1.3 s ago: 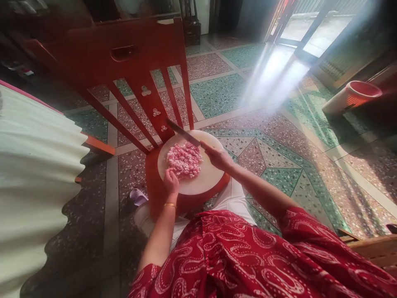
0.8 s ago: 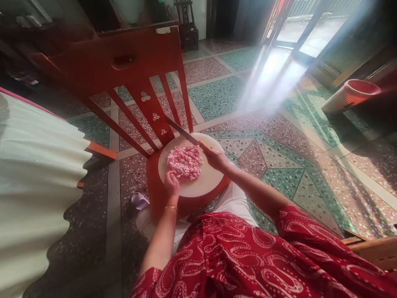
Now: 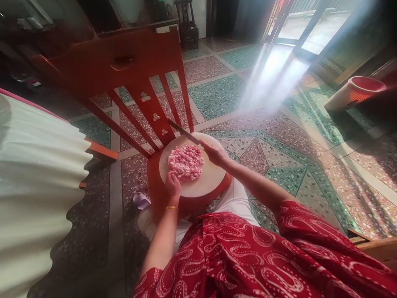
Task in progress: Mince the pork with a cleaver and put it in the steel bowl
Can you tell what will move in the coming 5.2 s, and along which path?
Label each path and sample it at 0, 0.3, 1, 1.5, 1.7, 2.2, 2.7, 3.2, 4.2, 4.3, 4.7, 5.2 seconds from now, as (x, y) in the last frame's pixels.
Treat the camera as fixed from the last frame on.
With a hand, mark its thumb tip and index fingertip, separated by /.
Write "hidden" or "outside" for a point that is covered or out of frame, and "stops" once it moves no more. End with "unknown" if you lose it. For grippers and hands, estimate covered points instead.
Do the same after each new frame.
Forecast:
steel cleaver with dark handle: (187, 135) (199, 141) (190, 168) (180, 147) (185, 156) (179, 141) (175, 138) (185, 154) (186, 138) (187, 137) (189, 138) (191, 154)
right hand: (206, 151)/(201, 142) (215, 152)/(213, 145) (212, 175)/(203, 169) (201, 164)/(195, 154) (201, 165)/(195, 157) (199, 161)/(193, 151) (197, 160)/(192, 151) (198, 159)/(194, 152) (203, 154)/(199, 147) (204, 154)/(200, 147) (204, 156)/(201, 149) (204, 163)/(201, 155)

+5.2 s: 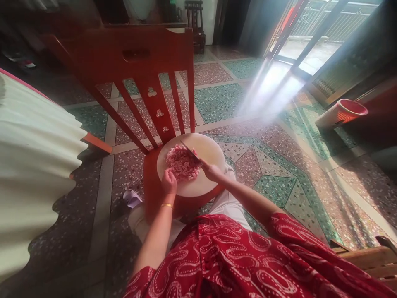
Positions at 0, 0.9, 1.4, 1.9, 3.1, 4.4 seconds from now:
steel cleaver with dark handle: (192, 153) (195, 153) (196, 159) (188, 183) hidden hidden
right hand: (203, 163)/(201, 154) (205, 164)/(201, 158) (206, 171)/(204, 164) (209, 184)/(204, 179) unknown

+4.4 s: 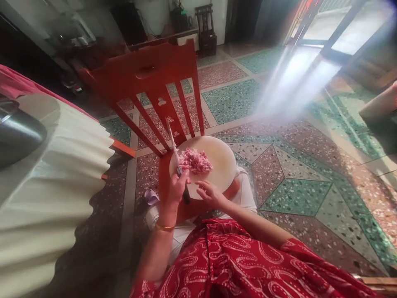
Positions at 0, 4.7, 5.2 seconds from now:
steel cleaver with dark handle: hidden (211, 147) (189, 112)
right hand: (199, 189)/(194, 184) (225, 169)/(227, 174) (208, 163)/(206, 146)

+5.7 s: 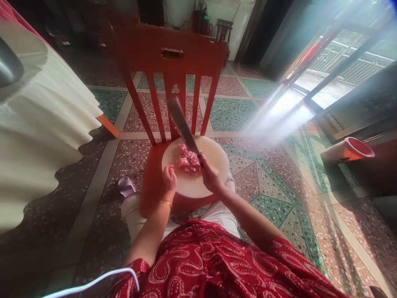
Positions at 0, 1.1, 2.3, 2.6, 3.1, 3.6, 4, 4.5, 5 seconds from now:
steel cleaver with dark handle: (185, 131) (184, 145) (190, 142) (193, 160) (209, 153) (201, 147) (210, 158) (195, 160) (195, 159)
pile of minced pork: (190, 161) (190, 161) (190, 161) (190, 161) (191, 162) (195, 160) (200, 158) (193, 163) (193, 163)
left hand: (170, 169)/(173, 168) (169, 171)/(171, 170) (171, 170)/(173, 169) (170, 171)/(173, 170) (176, 149)/(178, 148) (188, 147)/(190, 148) (193, 170)/(196, 164) (171, 166)/(174, 164) (171, 165)/(174, 164)
right hand: (202, 170)/(198, 159) (204, 176)/(200, 165) (209, 168)/(205, 156) (207, 176)/(204, 168) (223, 168)/(221, 163) (217, 156)/(213, 152) (231, 179)/(224, 170) (207, 175)/(204, 167) (208, 176)/(204, 168)

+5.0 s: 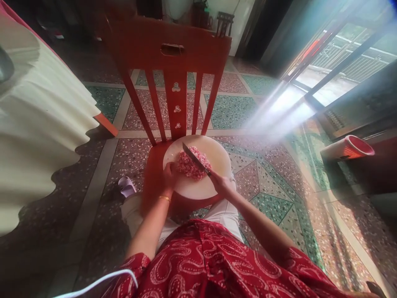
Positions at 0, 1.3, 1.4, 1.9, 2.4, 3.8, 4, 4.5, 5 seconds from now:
steel cleaver with dark handle: (196, 160) (198, 154) (197, 136) (188, 145) (188, 161) (199, 150) (199, 143) (198, 159) (201, 152)
right hand: (209, 178)/(205, 169) (213, 174)/(209, 164) (214, 171)/(212, 159) (205, 176)/(203, 164) (204, 176)/(200, 168) (215, 170)/(211, 161) (214, 170)/(211, 159) (212, 174)/(207, 167) (213, 170)/(210, 163)

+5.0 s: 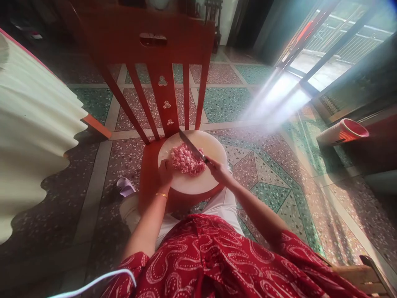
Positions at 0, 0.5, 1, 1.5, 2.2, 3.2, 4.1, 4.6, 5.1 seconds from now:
steel cleaver with dark handle: (193, 147) (193, 136) (193, 129) (194, 142) (195, 131) (205, 142) (193, 160) (194, 142) (190, 133)
right hand: (207, 164)/(204, 157) (210, 160)/(207, 150) (210, 161)/(208, 151) (209, 163)/(206, 154) (212, 157)/(210, 149) (221, 157)/(217, 155) (219, 168)/(213, 164) (213, 172)/(209, 160) (205, 168)/(203, 157)

